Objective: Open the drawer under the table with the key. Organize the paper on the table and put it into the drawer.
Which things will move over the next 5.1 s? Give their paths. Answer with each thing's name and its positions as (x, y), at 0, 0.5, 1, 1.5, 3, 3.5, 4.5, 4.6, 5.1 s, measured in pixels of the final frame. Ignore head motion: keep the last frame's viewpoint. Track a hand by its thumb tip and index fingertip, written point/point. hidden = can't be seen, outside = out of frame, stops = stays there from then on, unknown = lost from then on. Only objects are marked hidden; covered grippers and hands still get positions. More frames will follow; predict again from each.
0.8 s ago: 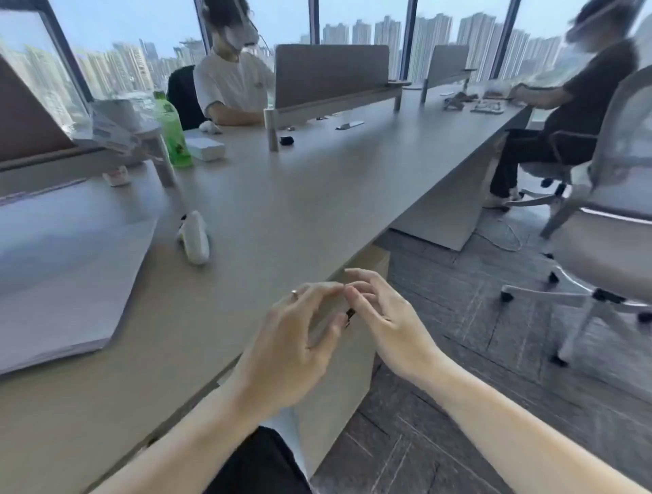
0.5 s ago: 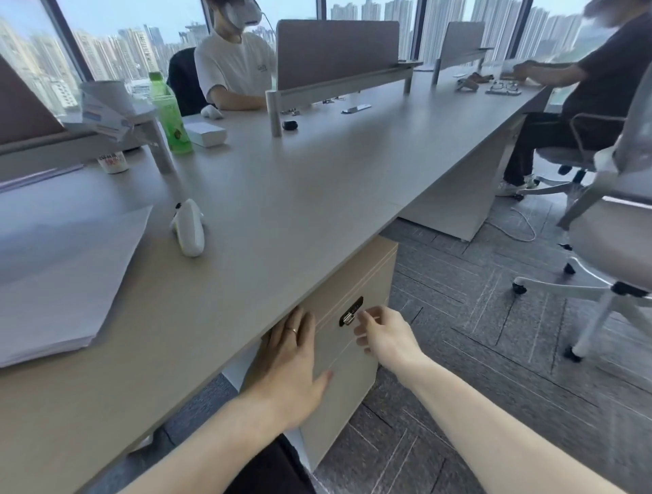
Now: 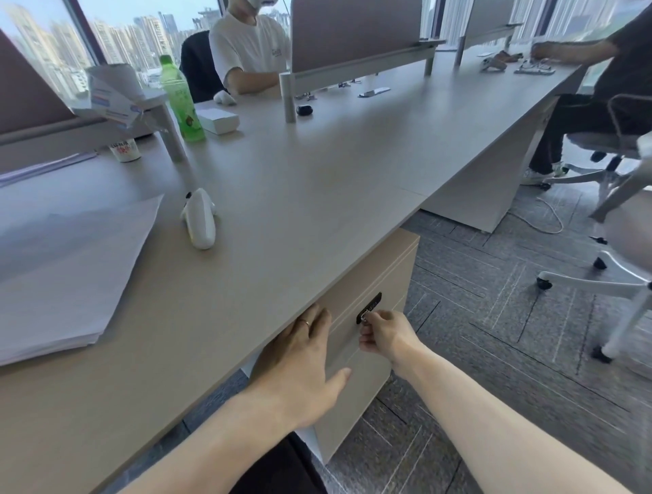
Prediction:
beige wooden drawer: (354, 321) (387, 342) (443, 391) (392, 486) stops
stack of white paper: (63, 280) (63, 280) (63, 280) (63, 280) (63, 280) outside outside outside outside
small metal drawer key: (364, 318) (415, 351) (533, 431) hidden hidden hidden hidden hidden hidden
left hand: (352, 357)/(327, 295) (366, 352)/(328, 298) (369, 357)/(327, 299) (330, 302)/(331, 242) outside outside outside outside outside
right hand: (367, 317)/(368, 322) (420, 351)/(412, 360) (541, 434)/(537, 449) (517, 308)/(518, 287) outside outside outside outside outside

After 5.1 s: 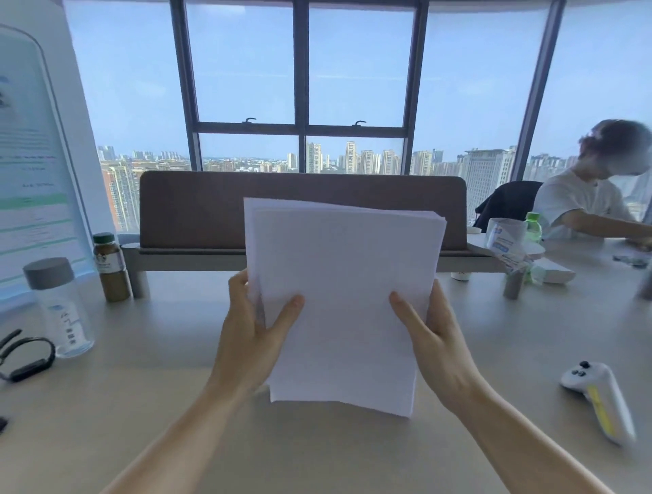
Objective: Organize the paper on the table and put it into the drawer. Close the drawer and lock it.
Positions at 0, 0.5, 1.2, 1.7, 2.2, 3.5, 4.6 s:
stack of white paper: (343, 306) (353, 314) (370, 330) outside hidden outside outside
left hand: (301, 300)/(269, 277) (299, 300)/(298, 286) (301, 342)/(310, 323) (648, 419)/outside outside outside outside
right hand: (397, 292)/(397, 273) (413, 281)/(406, 269) (414, 350)/(408, 335) outside unknown

